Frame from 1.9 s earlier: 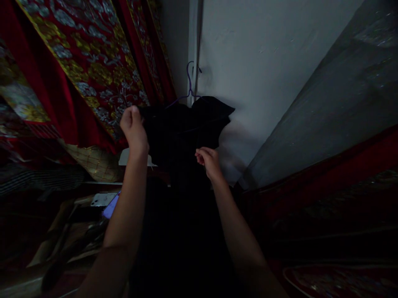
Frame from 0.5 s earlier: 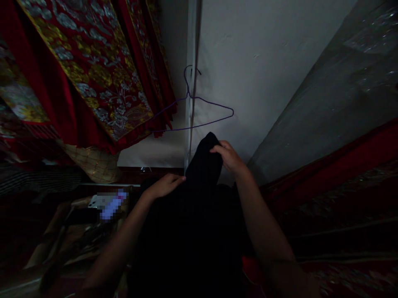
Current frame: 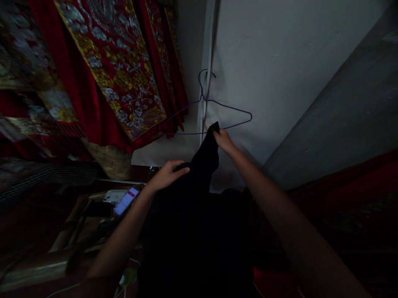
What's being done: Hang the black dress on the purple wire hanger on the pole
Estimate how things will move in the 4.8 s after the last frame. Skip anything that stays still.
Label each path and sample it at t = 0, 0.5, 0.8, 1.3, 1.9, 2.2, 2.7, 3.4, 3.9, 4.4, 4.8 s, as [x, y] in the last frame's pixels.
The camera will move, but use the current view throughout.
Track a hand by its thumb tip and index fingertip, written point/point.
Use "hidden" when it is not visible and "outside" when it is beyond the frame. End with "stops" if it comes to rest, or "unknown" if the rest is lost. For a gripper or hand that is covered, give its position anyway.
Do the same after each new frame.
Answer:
black dress: [196, 178] [193, 166] [190, 169] [189, 169] [190, 166] [204, 156] [204, 155] [209, 142] [167, 182] [199, 150] [200, 145]
purple wire hanger: [204, 109] [204, 109] [204, 109] [210, 109] [209, 108] [205, 101] [203, 99] [189, 88] [173, 124] [224, 92] [218, 83]
left hand: [187, 170]/[185, 170] [165, 143]/[164, 144] [154, 145]/[152, 143] [166, 127]/[165, 127] [175, 116]/[182, 107] [172, 111]/[177, 108] [179, 106]/[181, 100] [177, 102]/[178, 101] [198, 102]/[214, 123] unknown
right hand: [211, 129]/[213, 134] [218, 127]/[221, 132] [217, 130]/[223, 136] [212, 135]/[217, 141] [215, 136]/[212, 136] [249, 116]/[249, 115] unknown

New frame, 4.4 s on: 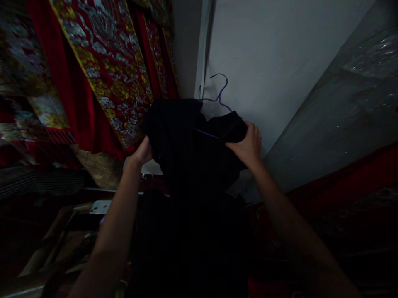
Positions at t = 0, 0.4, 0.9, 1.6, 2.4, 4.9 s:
black dress: [193, 157] [194, 153] [193, 164] [196, 174] [191, 167] [192, 193]
purple wire hanger: [216, 104] [210, 96] [205, 108] [203, 114] [206, 117] [206, 117]
right hand: [224, 140]/[241, 122] [223, 130]/[237, 108] [224, 142]/[236, 119] [227, 151]/[235, 129] [198, 182]/[195, 190] [190, 176]/[190, 177]

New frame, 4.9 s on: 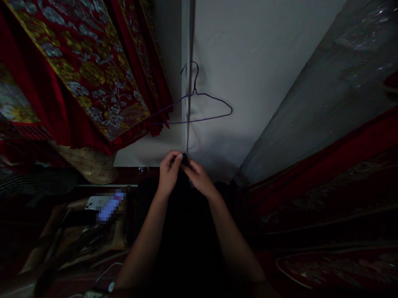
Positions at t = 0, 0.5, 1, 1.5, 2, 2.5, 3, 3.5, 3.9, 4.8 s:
black dress: [183, 182] [195, 170] [195, 167] [193, 164] [182, 163] [200, 155] [195, 153] [204, 144] [161, 178] [190, 147]
purple wire hanger: [194, 103] [194, 103] [194, 103] [208, 103] [200, 105] [194, 97] [193, 96] [206, 79] [161, 141] [185, 97]
left hand: [183, 155]/[184, 158] [190, 179]/[192, 177] [177, 175]/[175, 175] [161, 144]/[159, 143] [168, 113]/[169, 107] [163, 106]/[163, 107] [161, 113]/[162, 114] [181, 94]/[183, 94] [174, 151]/[174, 155] [185, 158]/[188, 146]
right hand: [181, 165]/[181, 167] [204, 129]/[199, 130] [219, 125]/[220, 129] [219, 131]/[223, 133] [209, 135]/[211, 139] [237, 103]/[230, 114] unknown

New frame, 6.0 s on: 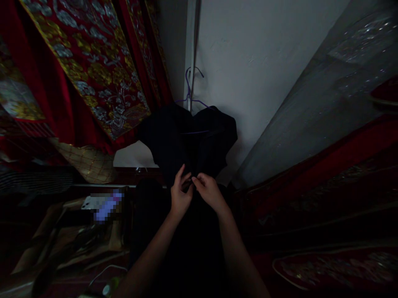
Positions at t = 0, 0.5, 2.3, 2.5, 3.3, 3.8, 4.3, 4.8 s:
black dress: [190, 153] [186, 153] [188, 176] [200, 170] [188, 158] [188, 156] [199, 152] [192, 149]
purple wire hanger: [190, 103] [190, 103] [190, 103] [190, 103] [190, 103] [200, 104] [193, 99] [188, 95]
left hand: [194, 184]/[184, 167] [188, 183]/[185, 171] [196, 151]/[196, 145] [193, 168]/[194, 170] [157, 141]/[154, 141] [165, 119]/[169, 117] [161, 118]/[161, 114] [155, 111]/[158, 109]
right hand: [193, 177]/[196, 184] [191, 146]/[192, 153] [191, 155]/[189, 158] unknown

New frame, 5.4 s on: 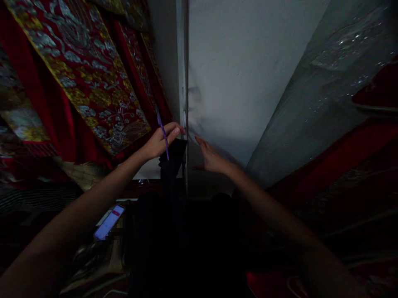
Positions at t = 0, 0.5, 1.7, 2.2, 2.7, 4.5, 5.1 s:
black dress: [173, 174] [190, 157] [187, 161] [188, 161] [188, 162] [189, 170] [193, 193]
purple wire hanger: [164, 134] [199, 106] [185, 117] stops
left hand: [182, 129]/[186, 136] [148, 124]/[158, 125] [188, 191]/[188, 187] stops
right hand: [190, 167]/[192, 136] [215, 135]/[224, 113] [190, 182]/[193, 191] [189, 183]/[192, 187] [186, 186]/[188, 191] [195, 174]/[195, 180] [193, 178]/[195, 183]

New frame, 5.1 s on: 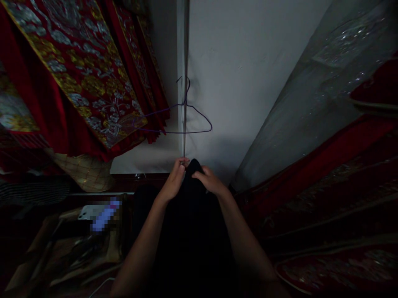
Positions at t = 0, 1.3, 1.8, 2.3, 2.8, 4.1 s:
black dress: [190, 186] [185, 161] [186, 155] [190, 157] [191, 156] [178, 159]
purple wire hanger: [183, 114] [183, 114] [188, 106] [187, 107] [185, 107] [167, 107]
left hand: [186, 167]/[191, 165] [152, 142]/[150, 147] [156, 119]/[165, 113] [152, 117]/[156, 117] [149, 119]/[153, 113] [158, 108]/[155, 102]
right hand: [191, 172]/[192, 177] [212, 126]/[221, 136] [231, 120]/[225, 123] unknown

